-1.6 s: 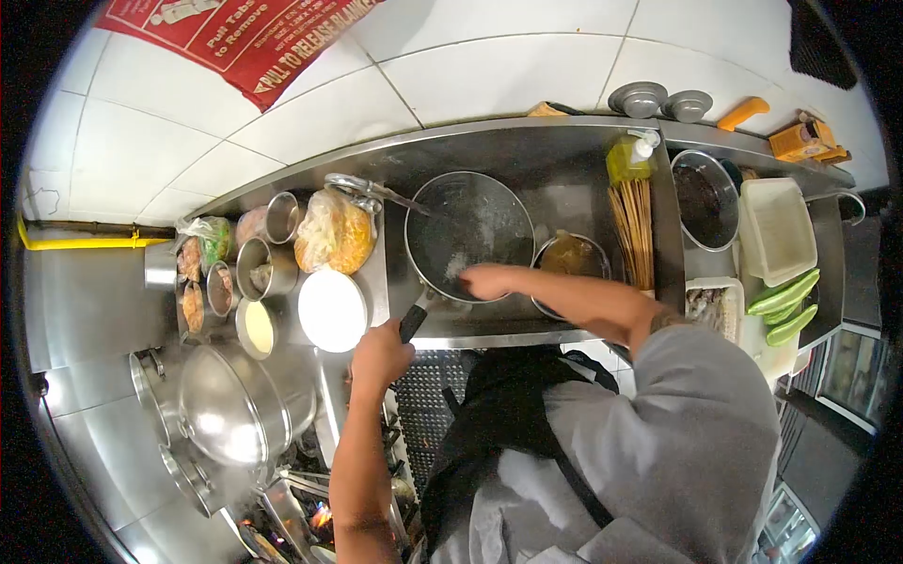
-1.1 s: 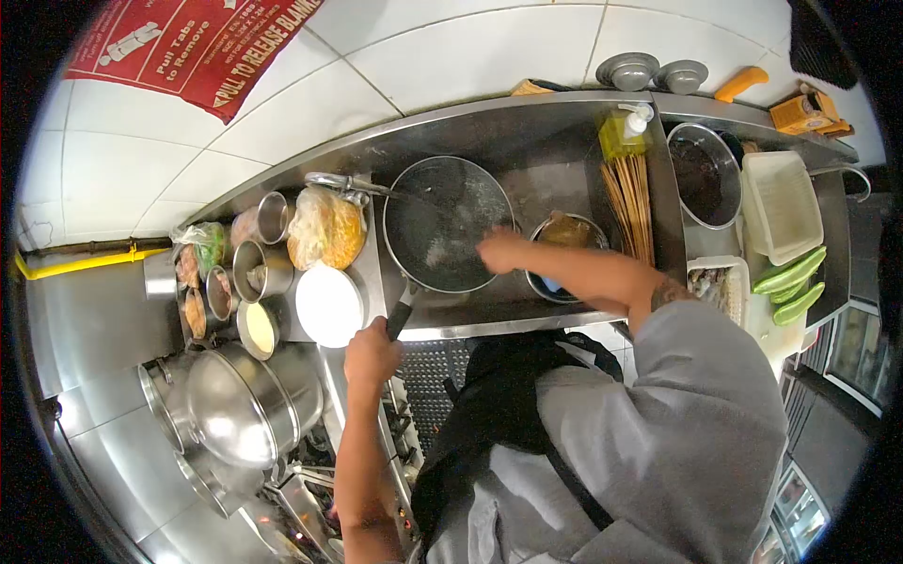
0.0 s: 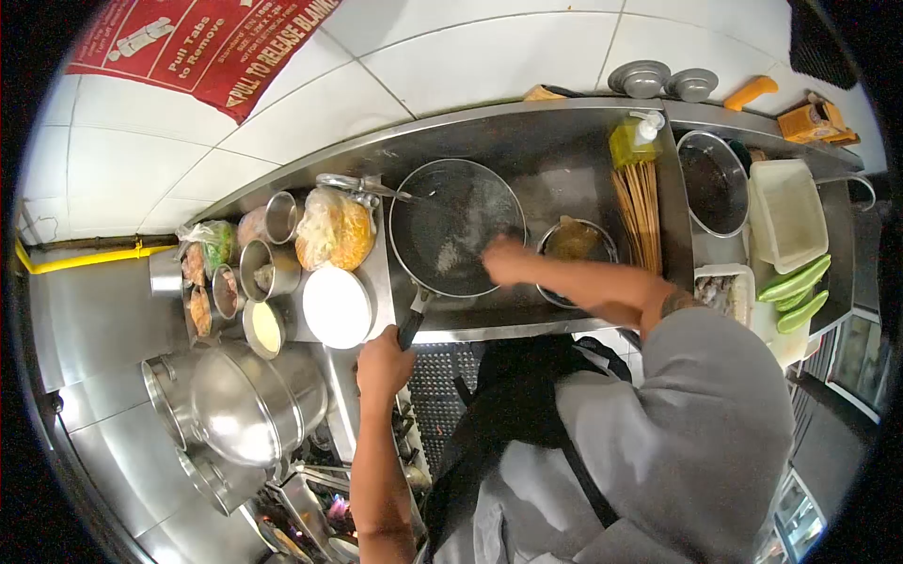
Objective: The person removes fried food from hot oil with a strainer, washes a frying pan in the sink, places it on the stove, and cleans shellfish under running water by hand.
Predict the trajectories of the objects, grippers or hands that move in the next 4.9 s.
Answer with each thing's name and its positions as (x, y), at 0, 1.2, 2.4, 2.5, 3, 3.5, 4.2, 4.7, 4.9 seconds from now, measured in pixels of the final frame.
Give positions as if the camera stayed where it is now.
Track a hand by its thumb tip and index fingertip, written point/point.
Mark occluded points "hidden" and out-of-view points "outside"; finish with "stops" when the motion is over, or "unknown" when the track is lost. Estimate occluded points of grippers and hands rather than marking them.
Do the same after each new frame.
gray frying pan with black handle: (457, 227) (460, 352) (321, 498) (332, 509) (359, 531) (302, 461) stops
long steel ladle: hidden hidden (280, 503) (280, 503) (301, 506) (301, 528) (333, 505) (335, 487) (335, 487)
left hand: (409, 350)/(396, 344) (424, 489)/(417, 483) (367, 504)/(372, 506) (381, 511)/(387, 513) (413, 548)/(421, 553) (343, 484)/(352, 483) (409, 517)/(415, 504) (399, 514)/(401, 510) (401, 515)/(402, 512)
right hand: (491, 265)/(491, 259) (490, 212)/(491, 204) (380, 347)/(383, 343) (367, 409)/(371, 403) (356, 472)/(356, 464) (347, 509)/(348, 502) (369, 506)/(370, 503) (375, 496)/(373, 485) (392, 492)/(386, 484)

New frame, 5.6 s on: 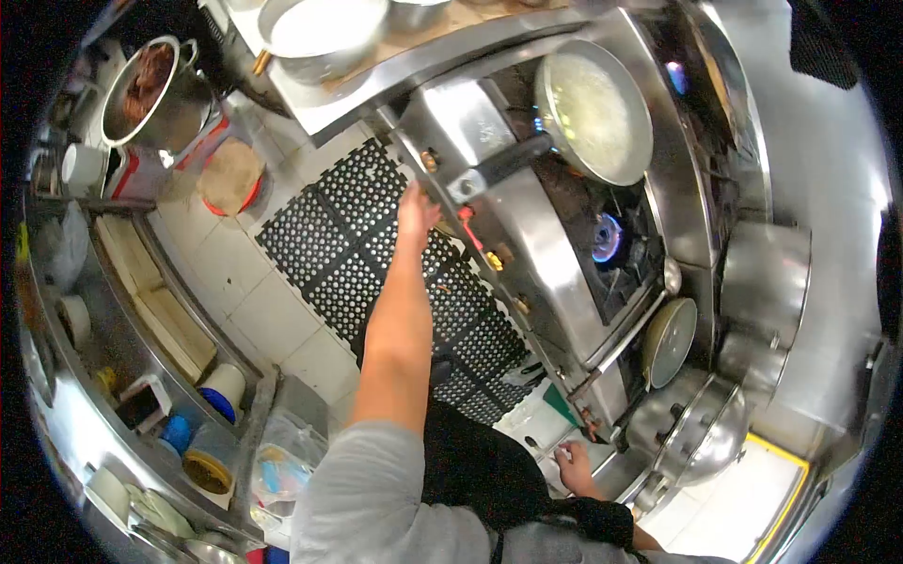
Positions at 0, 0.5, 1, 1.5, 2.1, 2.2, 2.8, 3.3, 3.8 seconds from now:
left hand: (413, 184)/(425, 187) (436, 159)/(426, 151) (439, 159)/(429, 152) (397, 338)/(386, 325) (559, 462)/(553, 451) (574, 484)/(569, 473) (633, 532)/(632, 526) (629, 528)/(631, 521) outside
right hand: (557, 453)/(563, 447) (573, 457)/(577, 456) (569, 454)/(573, 454) (547, 512)/(543, 510) outside outside (586, 562)/(588, 559) (569, 555)/(568, 553) outside

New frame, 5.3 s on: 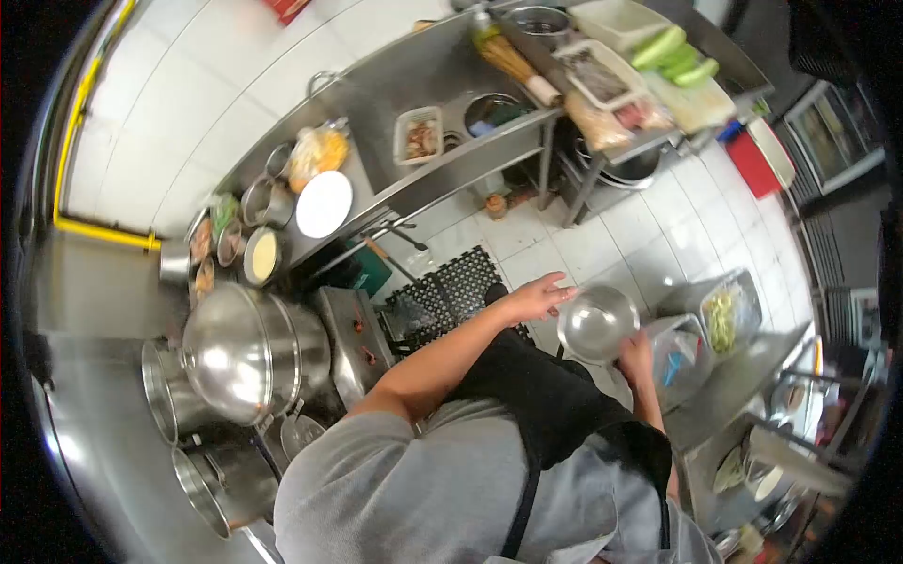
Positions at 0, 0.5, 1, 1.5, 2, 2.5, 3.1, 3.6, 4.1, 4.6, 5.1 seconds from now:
small steel mixing bowl: (598, 324) (362, 107) (322, 184) (303, 212) stops
white plastic basket of clams: (418, 137) (418, 137) (412, 131) (409, 127) (395, 108) stops
handful of clams: hidden hidden hidden hidden (401, 111) (402, 108) (393, 119) (374, 138) (373, 136) (374, 130) (382, 121)
left hand: (569, 292)/(561, 281) (353, 117)/(347, 109) (307, 191)/(292, 188) (366, 106)/(361, 109) (401, 113)/(397, 118) (395, 104)/(398, 107) (380, 98)/(381, 99) (373, 134)/(373, 133) (360, 136)/(366, 131) (370, 131)/(372, 131) (373, 121)/(375, 120)
right hand: (626, 336)/(628, 332) (435, 157)/(438, 166) (419, 129)/(415, 122) (413, 118)/(413, 119) (407, 109)/(404, 108) (407, 99)/(404, 101) (418, 127)/(418, 126) (380, 122)/(380, 124) (377, 127)/(374, 128) (375, 121)/(378, 122) (377, 117)/(379, 121)

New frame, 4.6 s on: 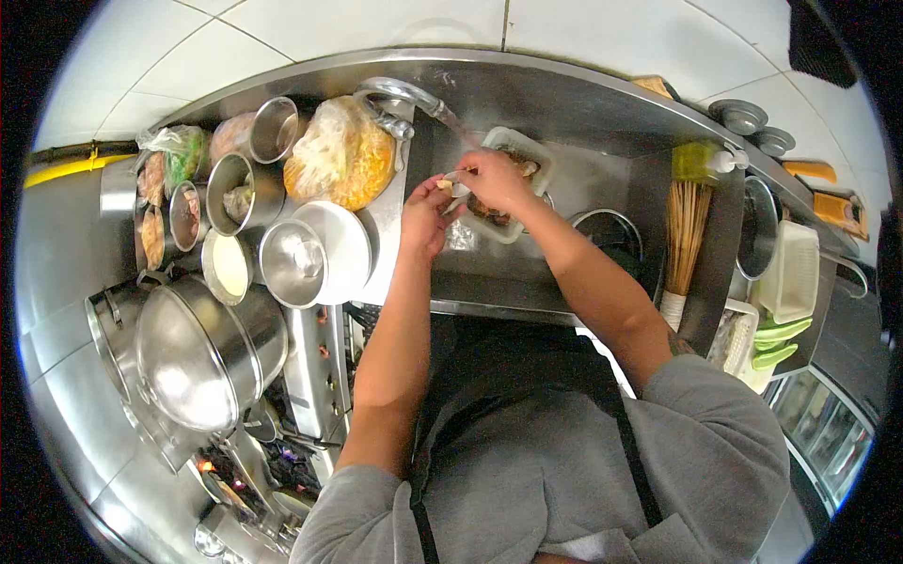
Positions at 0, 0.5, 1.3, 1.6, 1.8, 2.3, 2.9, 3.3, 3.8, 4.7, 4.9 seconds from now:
handful of clams: (450, 188) (471, 170) (483, 133) (489, 136) (477, 144) (464, 184) (490, 142) (463, 159) (432, 179) (487, 165) (495, 151)
left hand: (444, 188)/(446, 178) (456, 164)/(461, 157) (484, 123)/(486, 123) (491, 122)/(492, 121) (483, 142)/(474, 137) (454, 163)/(469, 161) (503, 130)/(505, 128) (493, 138)/(482, 122) (434, 171)/(437, 171) (484, 146)/(493, 143) (507, 149)/(509, 145)
right hand: (461, 175)/(464, 171) (468, 162)/(466, 161) (527, 168)/(520, 162) (527, 171)/(522, 161) (485, 158)/(477, 155) (462, 160)/(466, 154) (480, 190)/(480, 178) (484, 172)/(478, 173) (469, 169)/(471, 159) (499, 149)/(505, 141) (516, 141)/(511, 140)

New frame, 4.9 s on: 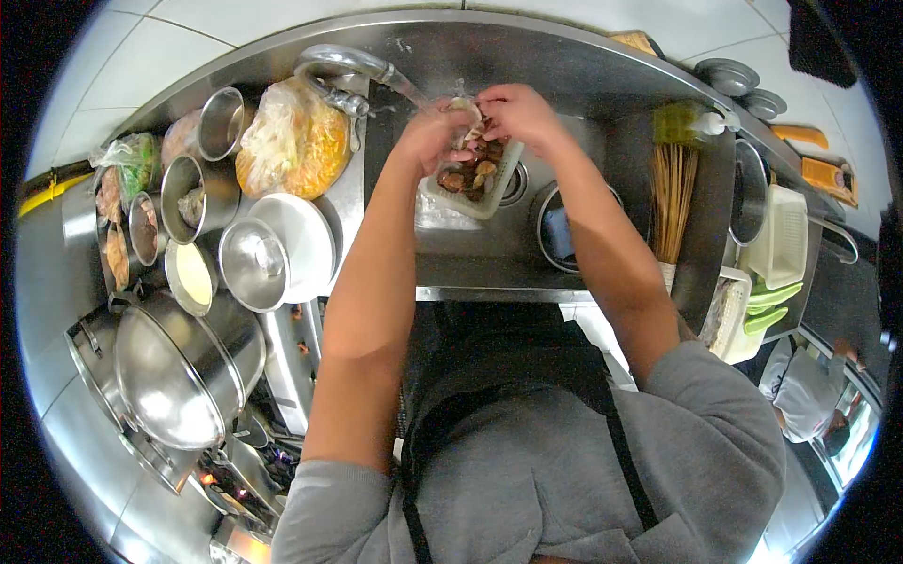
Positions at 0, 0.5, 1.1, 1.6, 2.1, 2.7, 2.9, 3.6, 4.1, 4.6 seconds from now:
handful of clams: (460, 120) (351, 181) (246, 261) (255, 251) stops
handful of clams: hidden hidden hidden hidden (452, 127) (445, 130) (461, 129) (466, 87) (453, 95) (466, 135)
left hand: (473, 116)/(475, 111) (443, 173)/(431, 164) (250, 260)/(240, 251) (437, 121)/(446, 119) (467, 120)/(452, 133) (452, 129)/(452, 115) (465, 123)/(468, 110) (478, 84)/(472, 75) (464, 95)/(457, 83) (458, 120)/(464, 115)
right hand: (482, 107)/(477, 107) (482, 170)/(469, 155) (417, 141)/(423, 141) (443, 138)/(444, 127) (488, 150)/(486, 144) (463, 109)/(460, 111) (475, 135)/(471, 127) (477, 147)/(479, 139) (475, 141)/(467, 131) (480, 138)/(477, 107)

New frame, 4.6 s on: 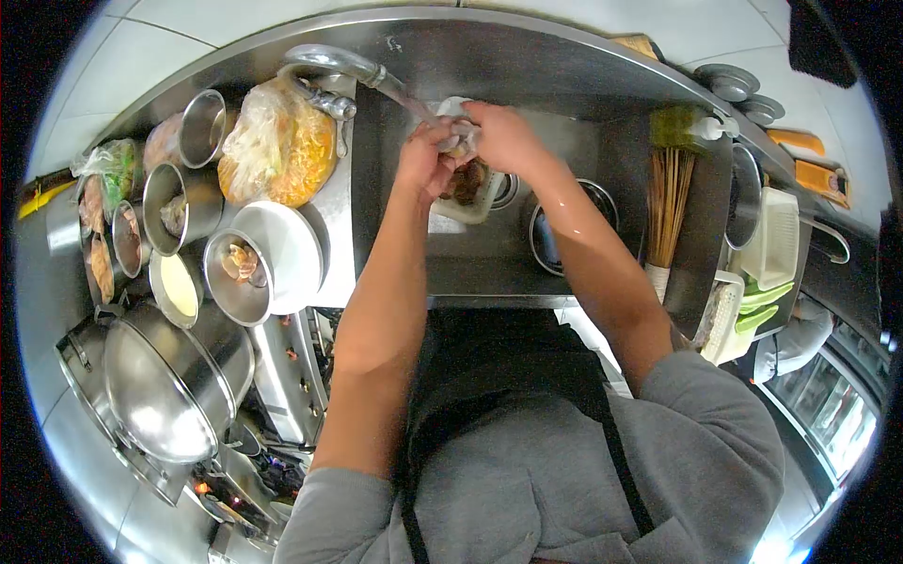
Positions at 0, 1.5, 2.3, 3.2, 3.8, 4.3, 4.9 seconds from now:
handful of clams: (457, 138) hidden (427, 146) (424, 91) (429, 117) (452, 104) (407, 125)
left hand: (449, 122)/(456, 118) (474, 87)/(470, 74) (430, 136)/(430, 127) (434, 95)/(430, 84) (441, 118)/(441, 96) (462, 102)/(459, 77) (420, 129)/(417, 109)
right hand: (473, 141)/(469, 109) (458, 153)/(455, 144) (456, 158)/(453, 148) (454, 124)/(453, 117) (459, 102)/(451, 100) (456, 143)/(462, 139) (434, 128)/(437, 130)

